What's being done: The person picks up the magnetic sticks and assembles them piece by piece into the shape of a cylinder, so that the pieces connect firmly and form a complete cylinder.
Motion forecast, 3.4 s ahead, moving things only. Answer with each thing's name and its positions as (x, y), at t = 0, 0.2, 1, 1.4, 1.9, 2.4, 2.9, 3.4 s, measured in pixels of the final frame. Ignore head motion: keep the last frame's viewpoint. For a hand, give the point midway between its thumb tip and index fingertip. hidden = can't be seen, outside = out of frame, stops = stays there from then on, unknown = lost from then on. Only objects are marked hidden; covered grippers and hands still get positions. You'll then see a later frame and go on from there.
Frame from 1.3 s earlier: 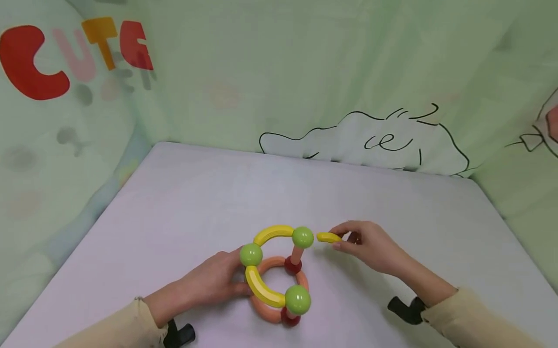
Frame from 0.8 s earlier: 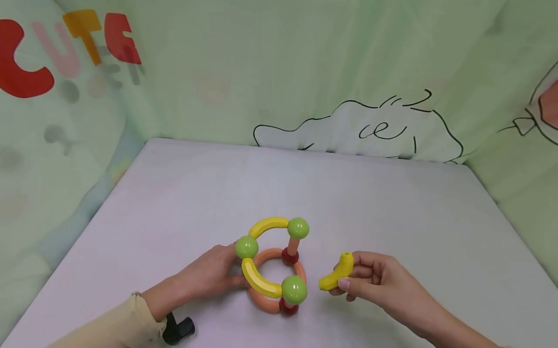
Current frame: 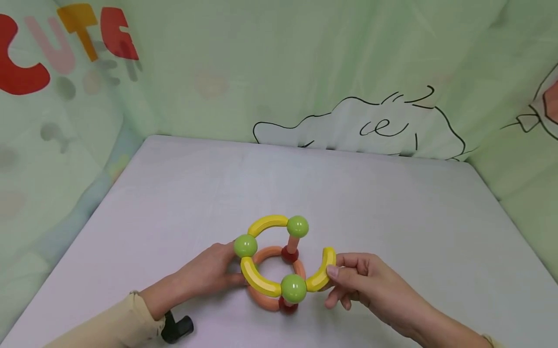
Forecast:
yellow curved magnetic stick: (324, 273) (323, 271) (320, 269) (314, 266) (311, 263) stops
right hand: (337, 273) (336, 268) (333, 266) (328, 266) (324, 261) stops

